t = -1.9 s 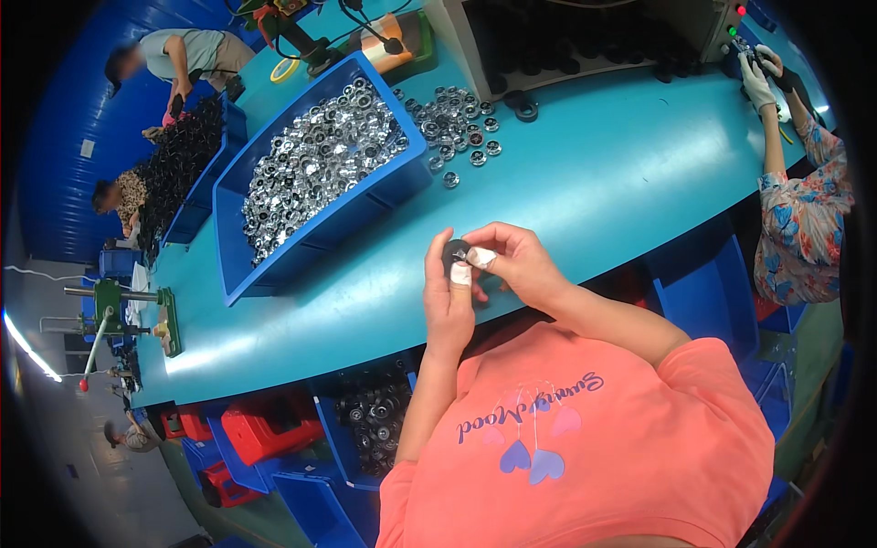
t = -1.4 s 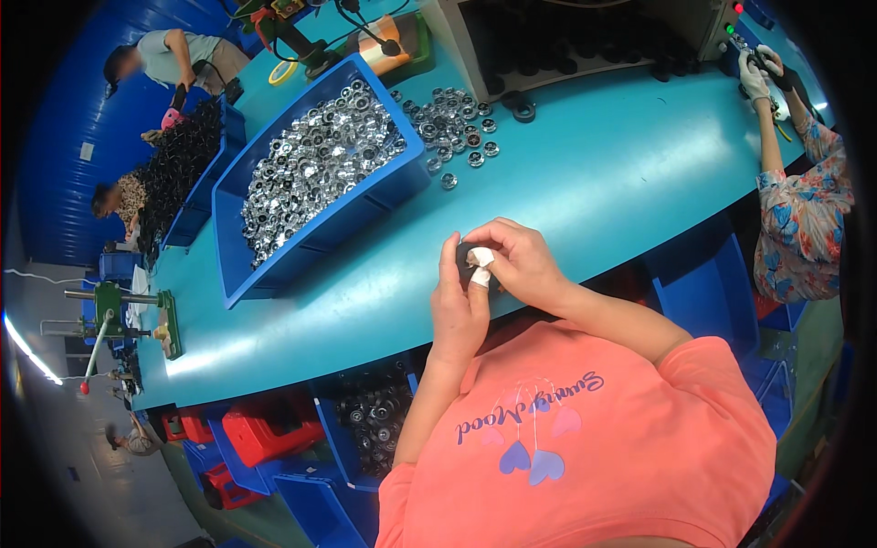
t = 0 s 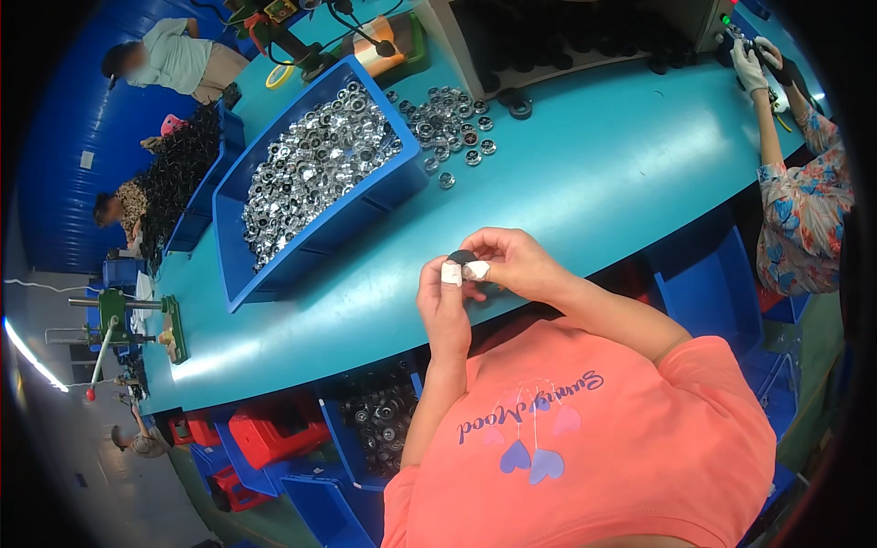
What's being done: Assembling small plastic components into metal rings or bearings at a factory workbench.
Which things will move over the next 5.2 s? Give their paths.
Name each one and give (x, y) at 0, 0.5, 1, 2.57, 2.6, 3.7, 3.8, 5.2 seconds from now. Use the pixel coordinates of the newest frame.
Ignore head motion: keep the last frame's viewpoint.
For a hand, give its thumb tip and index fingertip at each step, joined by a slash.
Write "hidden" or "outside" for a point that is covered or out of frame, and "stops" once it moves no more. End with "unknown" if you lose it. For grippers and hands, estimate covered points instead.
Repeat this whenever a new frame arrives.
black rubber wheel with chrome hub: (462, 263) (460, 267) (456, 269) (364, 419) (364, 419) hidden hidden hidden
black rubber ring: (521, 107) (521, 107) (521, 107) (521, 107) (521, 107) (462, 263) (463, 263) (449, 263)
chrome wheel hub: (488, 147) (488, 147) (488, 147) (488, 147) (488, 147) (488, 147) (488, 150) (473, 254)
left hand: (444, 267)/(457, 262) (470, 272)/(452, 242) (475, 275)/(452, 243) (371, 425)/(355, 404) (372, 425)/(355, 405) (481, 276)/(453, 244) (484, 278)/(454, 244) (418, 266)/(451, 245)
right hand: (465, 270)/(460, 262) (470, 254)/(460, 255) (466, 253)/(458, 251) (528, 134)/(531, 120) (528, 127)/(533, 112) (496, 167)/(482, 147) (495, 165)/(481, 148) (476, 252)/(466, 258)

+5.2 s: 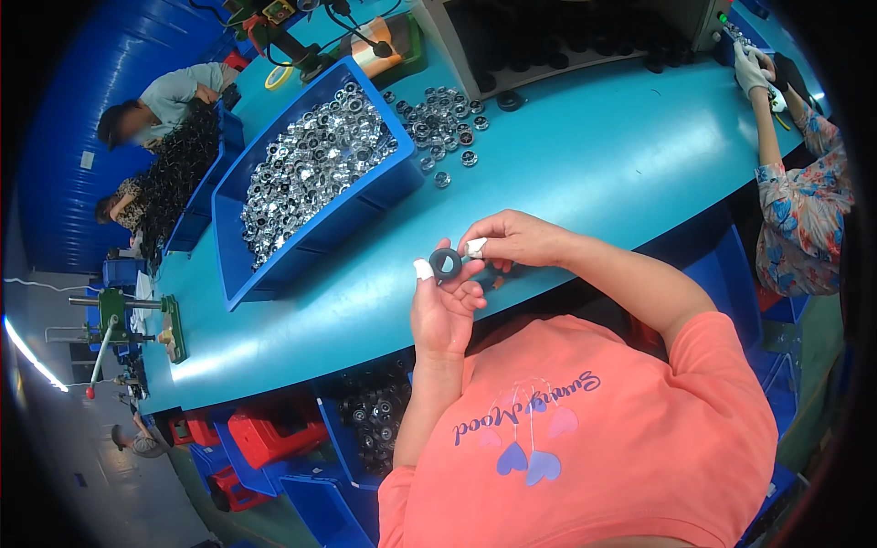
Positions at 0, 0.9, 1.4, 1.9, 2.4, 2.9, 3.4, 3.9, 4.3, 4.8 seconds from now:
chrome wheel hub: (467, 253) (462, 253) (468, 251) (471, 255) (466, 259) (469, 250) (461, 265) (455, 272) (452, 272) (447, 267)
left hand: (413, 265)/(446, 245) (439, 263)/(456, 243) (412, 275)/(446, 245) (425, 277)/(449, 242) (440, 273)/(456, 242) (439, 271)/(453, 242) (442, 273)/(455, 241) (456, 276)/(453, 247) (455, 272)/(448, 251) (447, 261)/(442, 246)
right hand: (471, 252)/(461, 258) (469, 255)/(460, 262) (480, 259)/(460, 243) (487, 267)/(465, 245) (474, 278)/(460, 253) (476, 269)/(466, 244) (477, 278)/(473, 256) (473, 283)/(465, 261) (467, 275)/(456, 261) (464, 266)/(456, 255)

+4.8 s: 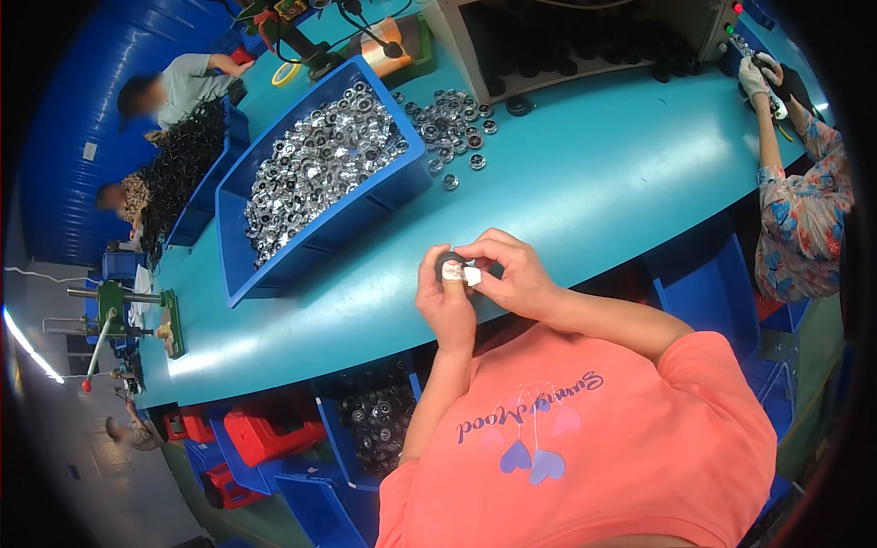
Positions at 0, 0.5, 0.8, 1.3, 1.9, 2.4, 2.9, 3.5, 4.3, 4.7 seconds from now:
black rubber ring: (451, 267) (462, 259) (463, 253) (455, 260) (454, 261) (457, 260) (462, 260) (458, 260) (449, 300) (463, 275)
chrome wheel hub: (454, 269) (463, 261) (463, 253) hidden hidden (457, 260) (464, 260) (458, 260) (450, 300) (451, 295)
left hand: (453, 263)/(449, 247) (476, 270)/(451, 235) (473, 266)/(452, 234) (458, 264)/(452, 241) (460, 264)/(448, 241) (475, 268)/(450, 238) (478, 270)/(454, 242) (477, 271)/(453, 239) (462, 316)/(441, 276) (478, 294)/(457, 255)
right hand: (470, 267)/(463, 257) (466, 261)/(460, 248) (470, 250)/(456, 241) (472, 254)/(459, 245) (470, 251)/(458, 244) (470, 247)/(459, 243) (470, 256)/(461, 249) (473, 252)/(461, 245) (456, 297)/(445, 286) (468, 277)/(461, 272)

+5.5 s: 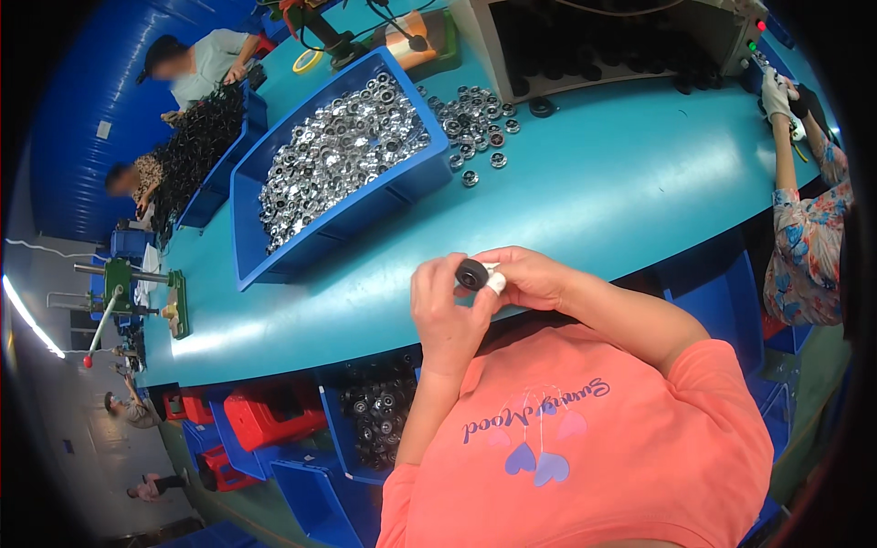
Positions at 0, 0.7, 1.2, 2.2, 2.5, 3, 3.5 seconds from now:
black rubber ring: (471, 274) (404, 358) hidden hidden hidden hidden hidden
black rubber ring: (541, 107) (541, 107) (546, 109) (486, 252) (475, 258) (465, 262) (468, 263)
chrome wheel hub: (496, 140) (496, 140) (496, 140) (496, 140) (518, 145) (500, 235) (503, 237)
left hand: (488, 281)/(463, 260) (418, 366)/(397, 341) (452, 327)/(444, 307) (471, 268)/(474, 239) (468, 267)/(460, 234) (434, 266)/(473, 242) (433, 265)/(477, 240)
right hand: (481, 273)/(458, 268) (505, 225)/(498, 211) (538, 129)/(542, 105) (516, 145)/(507, 129) (516, 161)/(511, 145) (505, 256)/(491, 226) (506, 253)/(488, 228)

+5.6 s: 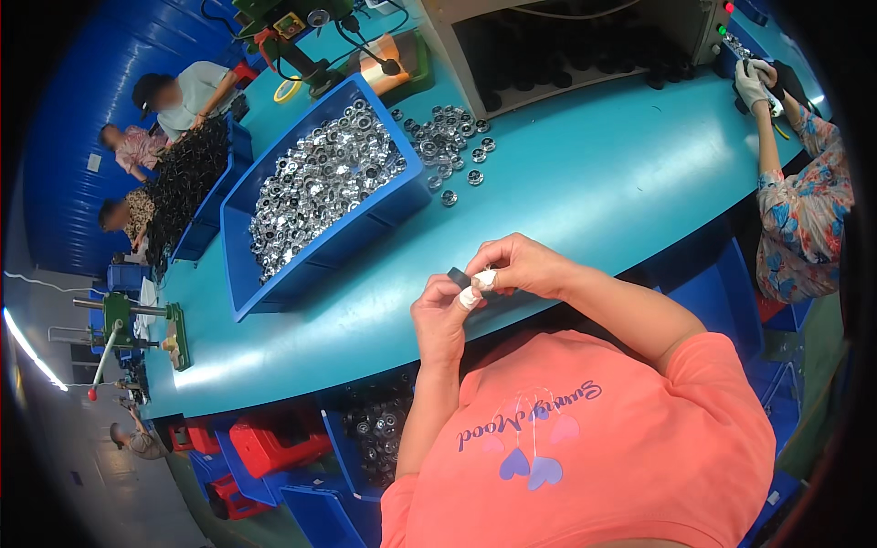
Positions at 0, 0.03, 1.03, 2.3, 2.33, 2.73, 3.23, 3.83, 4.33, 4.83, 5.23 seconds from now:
black rubber ring: (460, 279) (462, 277) (463, 275) (466, 283) (464, 282) (464, 276) (460, 275) (471, 263) (470, 245) stops
chrome wheel hub: (484, 275) (485, 274) (486, 260) (466, 285) (464, 283) (464, 281) (460, 279) hidden hidden (468, 234) hidden
left hand: (474, 292)/(469, 288) (474, 290)/(469, 286) (455, 288)/(461, 280) (464, 282)/(461, 263) (461, 282)/(458, 263) (461, 285)/(458, 264) (460, 276)/(454, 259) (473, 277)/(459, 247) (474, 261)/(459, 226) stops
right hand: (475, 286)/(471, 283) (475, 285)/(472, 283) (488, 276)/(465, 253) (480, 298)/(463, 271) (480, 297)/(464, 269) (478, 295)/(473, 276) (471, 287)/(468, 271) (473, 271)/(465, 252) (461, 249)/(462, 235) (465, 244)/(458, 228) (467, 243)/(460, 231)

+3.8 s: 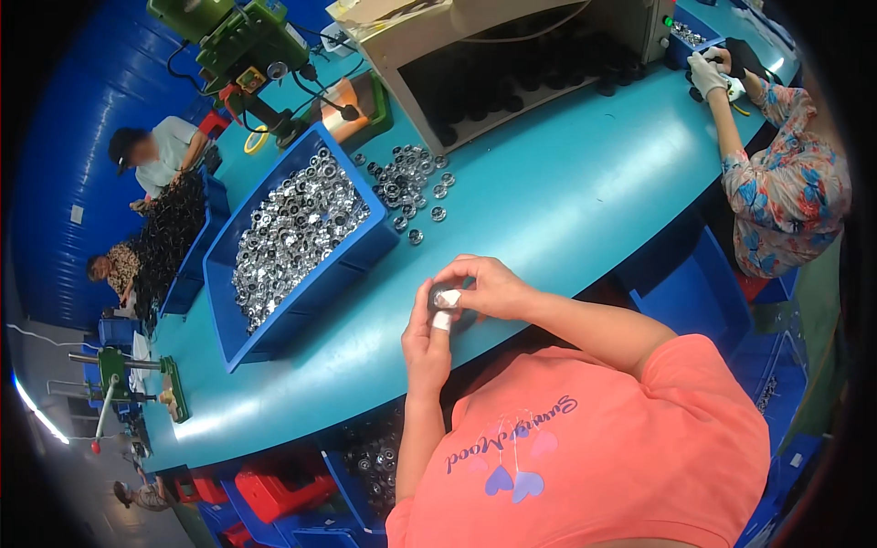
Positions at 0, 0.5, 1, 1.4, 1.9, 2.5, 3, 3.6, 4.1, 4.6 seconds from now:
black rubber ring: (443, 296) (439, 280) (438, 270) (439, 276) (433, 279) (434, 288) (432, 289) (430, 286) (432, 281) (442, 285)
chrome wheel hub: hidden hidden (437, 269) hidden hidden hidden hidden (430, 286) (432, 281) (441, 284)
left hand: (446, 309)/(429, 282) (446, 293)/(427, 263) (443, 285)/(425, 258) (443, 288)/(426, 259) (442, 288)/(425, 264) (432, 284)/(423, 270) (432, 286)/(427, 274) (435, 289)/(424, 270) (441, 291)/(426, 266) (455, 298)/(434, 268)
right hand: (445, 304)/(436, 287) (431, 284)/(431, 271) (435, 278)/(427, 264) (436, 277)/(429, 267) (435, 278)/(424, 268) (450, 287)/(430, 274) (446, 287)/(431, 271) stops

